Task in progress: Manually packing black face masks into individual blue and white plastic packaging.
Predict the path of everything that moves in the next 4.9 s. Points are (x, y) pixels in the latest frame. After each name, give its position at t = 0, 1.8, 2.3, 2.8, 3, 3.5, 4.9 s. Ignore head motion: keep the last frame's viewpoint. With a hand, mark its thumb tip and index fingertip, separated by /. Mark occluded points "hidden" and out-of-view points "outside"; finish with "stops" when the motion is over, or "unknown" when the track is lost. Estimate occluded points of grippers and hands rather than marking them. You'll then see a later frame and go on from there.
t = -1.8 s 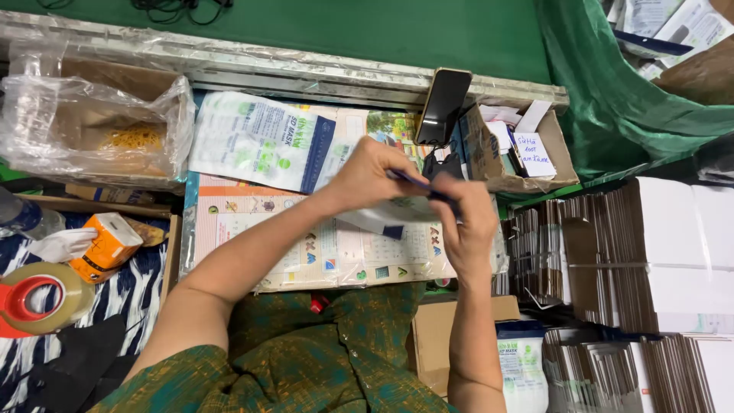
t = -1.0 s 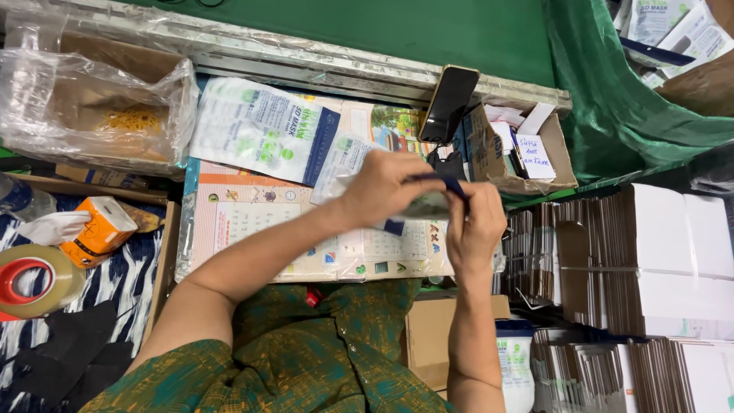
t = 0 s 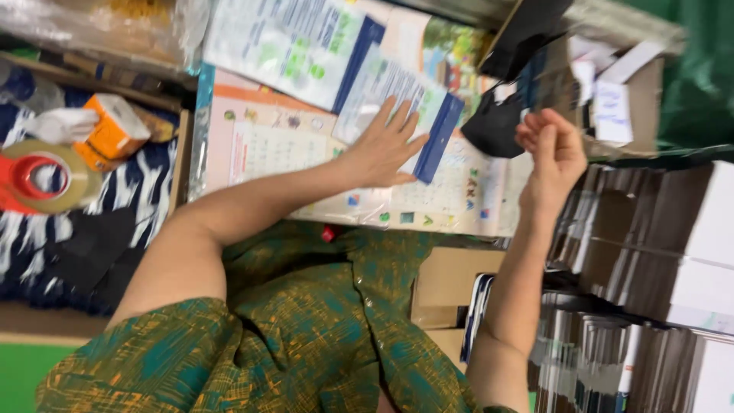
blue and white mask pouch: (396, 115) (282, 44) (282, 44) (282, 44) (282, 44) (282, 44) (281, 71)
bundle of black face masks: hidden outside (478, 130) (478, 120) (427, 111) (410, 157) outside
left hand: (414, 182)/(426, 133) outside (391, 79)/(404, 23) (415, 185)/(426, 110) (412, 146)/(410, 128) (398, 185)/(404, 127) (358, 71)/(359, 61)
right hand: (552, 123)/(547, 112) (462, 115)/(494, 73) (508, 149)/(532, 96) (490, 132)/(520, 111) (437, 151)/(489, 127) (405, 182)/(423, 163) outside

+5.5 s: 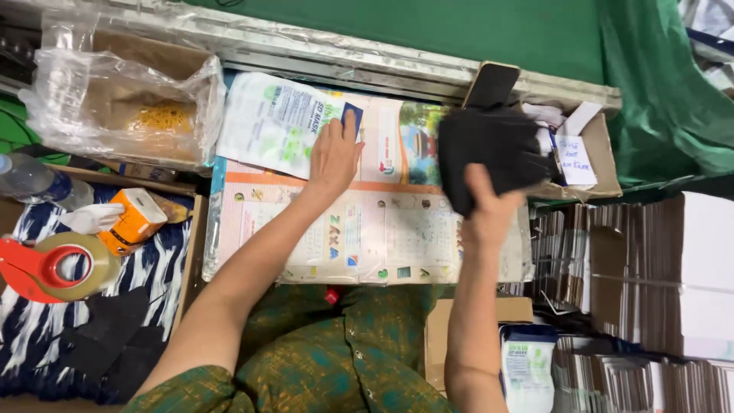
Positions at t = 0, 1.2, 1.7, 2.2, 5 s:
blue and white mask pouch: (287, 128) (319, 141) (349, 125) (377, 190) hidden
bundle of black face masks: (491, 155) (387, 160) (389, 185) hidden hidden
bundle of black face masks: outside outside outside outside (419, 77)
left hand: (361, 145)/(349, 119) (354, 160)/(355, 153) (381, 173)/(376, 114) (413, 228)/(423, 183) (386, 61)/(396, 53)
right hand: (462, 163)/(479, 149) (378, 173)/(389, 157) (402, 191)/(405, 171) (421, 218)/(424, 213) (477, 44)/(482, 50)

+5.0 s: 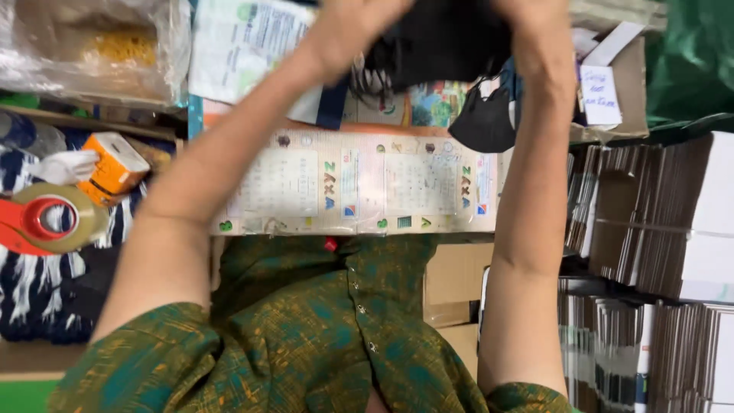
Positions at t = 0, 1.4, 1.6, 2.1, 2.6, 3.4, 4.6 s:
blue and white mask pouch: (255, 52) (255, 52) (255, 52) (255, 52) (261, 88) (311, 92) (438, 195)
bundle of black face masks: (436, 40) (402, 207) (409, 215) (409, 209) (465, 181) (424, 162) hidden
left hand: (394, 15)/(405, 4) (390, 210)/(388, 156) (398, 221)/(394, 145) (405, 206)/(425, 139) (369, 98)/(368, 87) (372, 135)/(362, 126) (449, 204)/(467, 156)
right hand: outside/(504, 1) (407, 200)/(410, 183) (397, 215)/(413, 181) (393, 201)/(403, 174) (445, 184)/(464, 166) (402, 163)/(413, 141) (461, 195)/(463, 173)

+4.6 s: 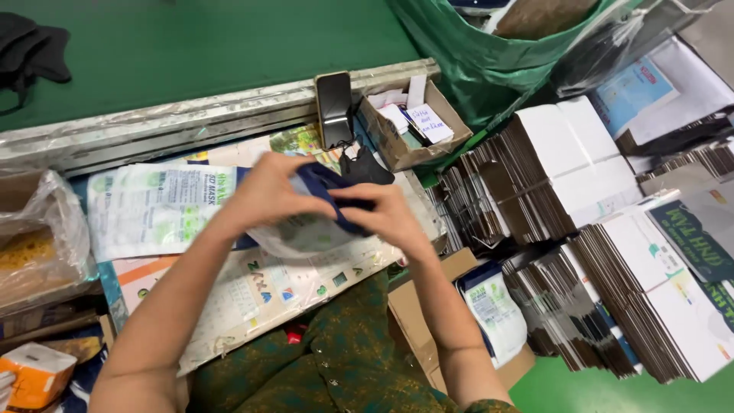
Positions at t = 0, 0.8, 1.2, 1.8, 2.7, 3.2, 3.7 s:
blue and white mask pouch: (307, 218) (340, 214) (339, 202) (379, 53) hidden hidden hidden
blue and white mask pouch: (178, 210) (178, 210) (178, 210) (178, 210) (184, 210) (168, 211) (190, 223)
stack of blue and white pouches: (115, 218) (115, 218) (115, 218) (115, 218) (179, 223) (165, 219) (190, 231)
left hand: (335, 224)/(331, 184) (350, 205)/(349, 192) (342, 202)/(344, 192) (264, 154)/(199, 76) (296, 215)/(279, 180) (237, 200)/(196, 169) (229, 206)/(197, 186)
right hand: (342, 213)/(335, 196) (365, 202)/(365, 196) (367, 198)/(365, 192) (442, 58)/(439, 75) (340, 197)/(332, 191) (319, 212)/(313, 209) (314, 217)/(308, 216)

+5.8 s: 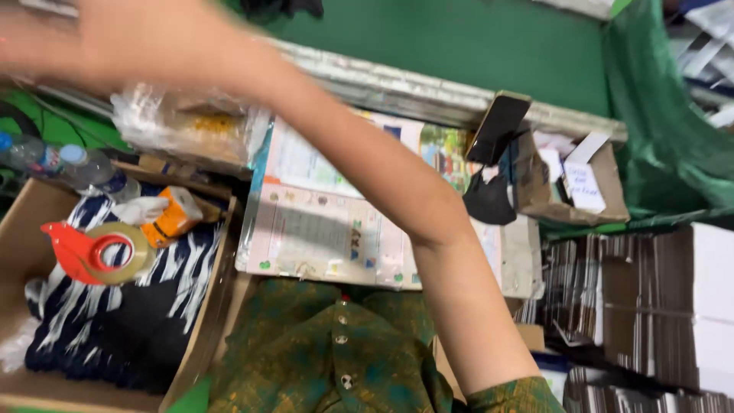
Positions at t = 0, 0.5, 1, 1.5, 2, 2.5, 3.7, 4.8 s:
bundle of black face masks: (281, 8) (321, 55) (365, 105) (412, 160) (199, 283) (469, 206) (439, 248) (480, 215)

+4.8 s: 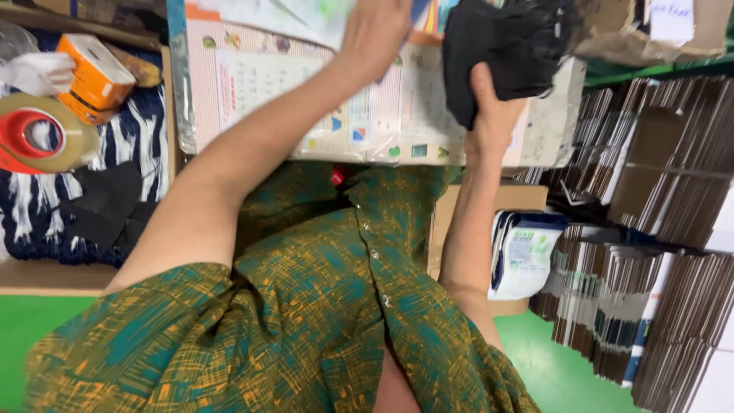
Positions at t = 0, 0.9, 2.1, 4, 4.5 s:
blue and white mask pouch: hidden (414, 7) (506, 144) hidden hidden
right hand: (479, 69)/(513, 49) (472, 57)/(481, 40) (556, 101)/(563, 110) outside (726, 256)/outside

